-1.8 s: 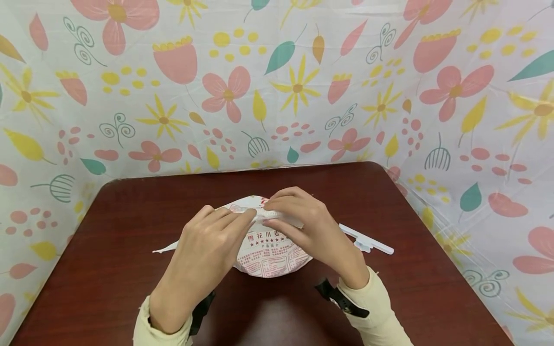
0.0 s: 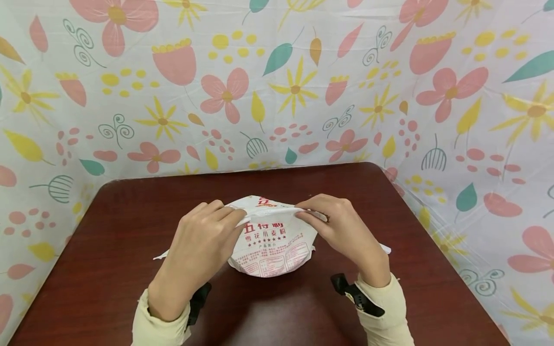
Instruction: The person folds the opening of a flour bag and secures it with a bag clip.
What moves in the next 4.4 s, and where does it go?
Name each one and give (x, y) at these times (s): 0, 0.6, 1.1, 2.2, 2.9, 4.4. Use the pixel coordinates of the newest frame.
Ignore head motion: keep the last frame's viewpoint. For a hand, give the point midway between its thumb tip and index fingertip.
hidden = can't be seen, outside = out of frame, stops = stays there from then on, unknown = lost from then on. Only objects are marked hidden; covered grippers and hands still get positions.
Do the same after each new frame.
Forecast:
left hand: (250, 222) (252, 221) (270, 215) (270, 211) (270, 213) (263, 214)
right hand: (305, 215) (315, 216) (314, 216) (317, 218) (294, 215) (331, 218)

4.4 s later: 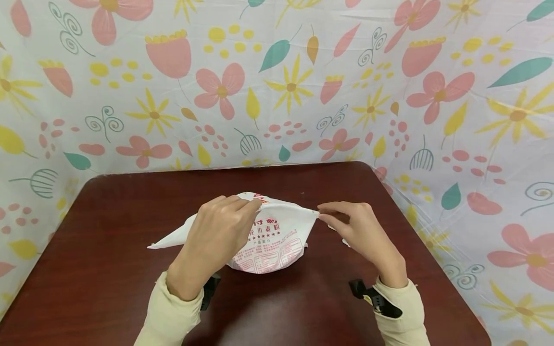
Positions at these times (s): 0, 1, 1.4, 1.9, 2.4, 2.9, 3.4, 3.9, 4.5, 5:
white and blue bag clip: (345, 241) (347, 234) (349, 236) (351, 235) (352, 232) (353, 231) (354, 218) (351, 209) (334, 213) (300, 211)
right hand: (327, 215) (348, 234) (355, 237) (362, 226) (361, 226) (363, 225) (364, 216) (365, 209) (347, 217) (311, 214)

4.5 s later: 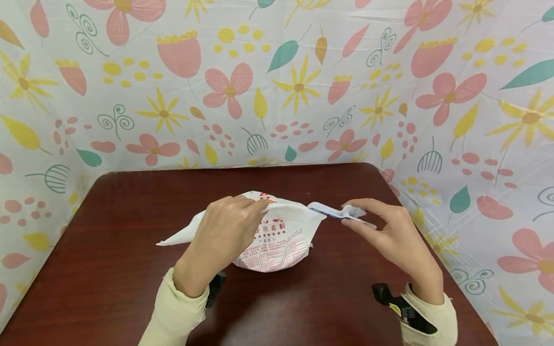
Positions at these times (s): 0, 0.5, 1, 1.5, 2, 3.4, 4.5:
white and blue bag clip: (342, 214) (307, 212) (303, 211) (305, 211) (338, 201) (317, 204) (303, 209)
right hand: (354, 218) (317, 215) (312, 214) (316, 215) (356, 207) (334, 211) (316, 214)

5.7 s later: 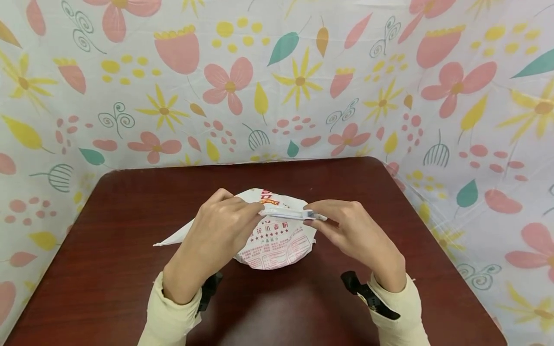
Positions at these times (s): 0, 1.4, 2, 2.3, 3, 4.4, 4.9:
white and blue bag clip: (294, 213) (291, 214) (290, 216) (291, 216) (296, 223) (295, 246) (295, 246)
left hand: (269, 216) (266, 213) (270, 216) (271, 216) (262, 230) (259, 255) (262, 261)
right hand: (314, 222) (307, 220) (308, 223) (308, 223) (317, 228) (327, 241) (314, 249)

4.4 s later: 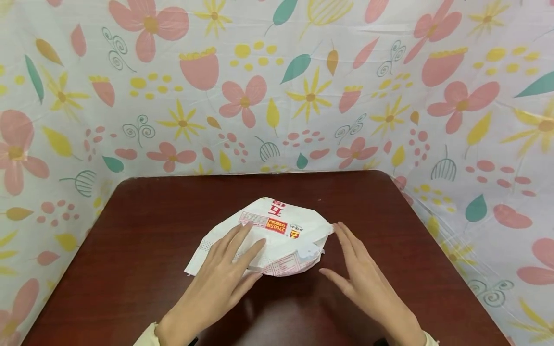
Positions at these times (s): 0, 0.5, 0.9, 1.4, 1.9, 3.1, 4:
white flour bag with red print: (270, 236) (273, 237) (274, 235) (275, 234) (275, 231) (274, 212) (275, 196)
left hand: (271, 258) (272, 266) (272, 261) (272, 259) (271, 253) (270, 231) (270, 209)
right hand: (336, 248) (322, 257) (318, 253) (318, 253) (317, 250) (314, 230) (312, 212)

